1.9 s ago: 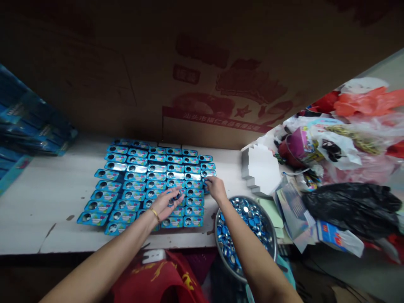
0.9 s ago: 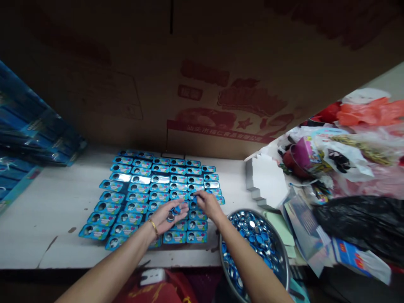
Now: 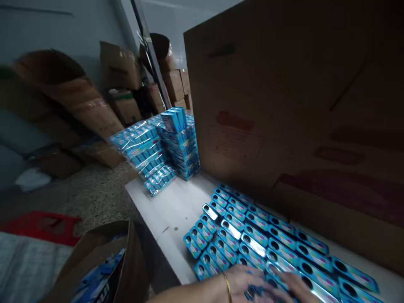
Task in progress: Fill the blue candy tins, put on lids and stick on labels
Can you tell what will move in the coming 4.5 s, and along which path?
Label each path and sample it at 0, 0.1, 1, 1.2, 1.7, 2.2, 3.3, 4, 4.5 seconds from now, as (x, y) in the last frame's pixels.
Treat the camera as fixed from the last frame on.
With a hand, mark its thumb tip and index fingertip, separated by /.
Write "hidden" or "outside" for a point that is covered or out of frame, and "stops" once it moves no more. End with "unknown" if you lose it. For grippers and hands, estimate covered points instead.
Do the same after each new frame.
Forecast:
handful of small round blue foil cups: (254, 291) (258, 299) (263, 282) (271, 287) (254, 290) (268, 280) (256, 257) (242, 258) (237, 256)
left hand: (265, 281)/(264, 273) (267, 283)/(266, 279) (273, 272)/(278, 270) (283, 276)/(288, 275) (262, 277)/(269, 278) (274, 269)/(280, 275) (256, 239)/(268, 254) (249, 243)/(255, 250) (241, 241)/(247, 246)

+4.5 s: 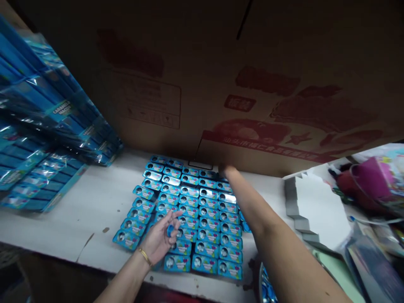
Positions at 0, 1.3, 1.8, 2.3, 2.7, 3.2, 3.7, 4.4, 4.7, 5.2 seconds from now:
handful of small round blue foil cups: hidden hidden hidden outside (238, 266) (210, 247) (195, 232) (179, 228) (187, 230) (185, 232)
left hand: (173, 215)/(180, 213) (160, 232)/(167, 225) (174, 247)/(179, 242) (234, 279)/(237, 278) (242, 247)/(255, 258) (208, 227)/(212, 227) (197, 216)/(200, 216) (183, 214)/(186, 212) (190, 215)/(193, 216) (190, 218)/(193, 217)

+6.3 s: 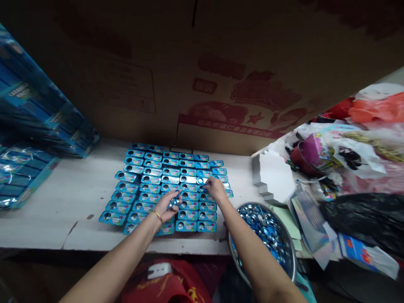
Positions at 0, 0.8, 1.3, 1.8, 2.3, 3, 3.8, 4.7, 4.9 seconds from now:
handful of small round blue foil cups: (174, 202) (178, 210) (170, 211) (168, 208) (176, 205) (181, 212) (170, 212) (179, 216) (179, 215)
left hand: (179, 193)/(179, 191) (184, 201)/(181, 200) (173, 198)/(174, 201) (172, 195)/(173, 197) (179, 193)/(181, 195) (184, 202)/(187, 203) (173, 200)/(176, 200) (182, 201)/(185, 205) (180, 204)/(184, 207)
right hand: (205, 187)/(205, 185) (185, 195)/(186, 193) (205, 197)/(204, 195) (204, 198)/(206, 192) (204, 196)/(204, 186) (204, 204)/(201, 203) (204, 206)/(206, 200) (204, 208)/(206, 199) (192, 213)/(190, 204)

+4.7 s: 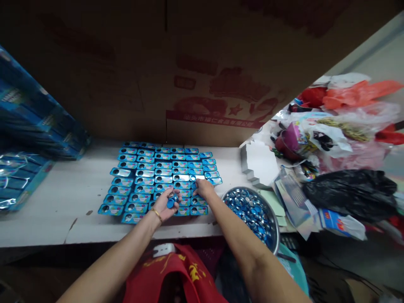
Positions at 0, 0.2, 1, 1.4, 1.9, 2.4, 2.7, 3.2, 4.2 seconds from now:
handful of small round blue foil cups: (172, 200) (173, 199) (170, 210) (169, 210) (167, 227) (156, 237) (149, 239) (156, 235) (156, 220)
left hand: (175, 187)/(178, 191) (173, 190)/(177, 192) (171, 206)/(174, 201) (169, 199)/(173, 203) (170, 213)/(174, 216) (162, 222)/(167, 224) (156, 221)/(160, 230) (164, 223)/(168, 220) (159, 213)/(162, 210)
right hand: (196, 194)/(198, 186) (184, 196)/(182, 189) (199, 200)/(197, 198) (198, 198)/(196, 192) (199, 200)/(199, 191) (198, 198)/(198, 191) (157, 226)/(156, 221) (197, 211)/(198, 203) (181, 208)/(180, 207)

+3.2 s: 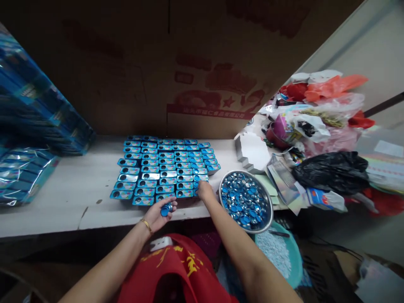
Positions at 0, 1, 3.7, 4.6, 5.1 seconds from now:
handful of small round blue foil cups: (166, 210) (164, 199) (156, 194) hidden hidden
left hand: (172, 199)/(175, 198) (166, 193)/(168, 190) (154, 189)/(156, 187) (151, 185)/(153, 182) (150, 174)/(158, 174)
right hand: (199, 192)/(199, 185) (185, 189)/(183, 189) unknown

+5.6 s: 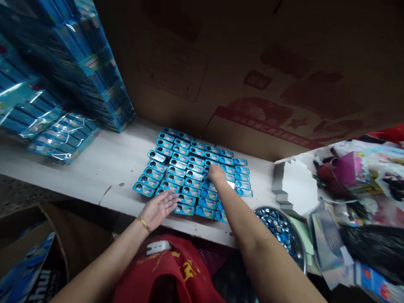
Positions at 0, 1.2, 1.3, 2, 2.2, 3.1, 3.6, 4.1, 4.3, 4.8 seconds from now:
handful of small round blue foil cups: hidden hidden hidden (188, 191) (178, 183) (182, 170) (184, 174) (180, 170) stops
left hand: (169, 193)/(173, 191) (243, 222)/(247, 227) (246, 220)/(253, 228) (189, 178)/(194, 182) (179, 170)/(182, 172) (183, 161)/(184, 162) (185, 164)/(187, 165) (180, 161)/(183, 161) stops

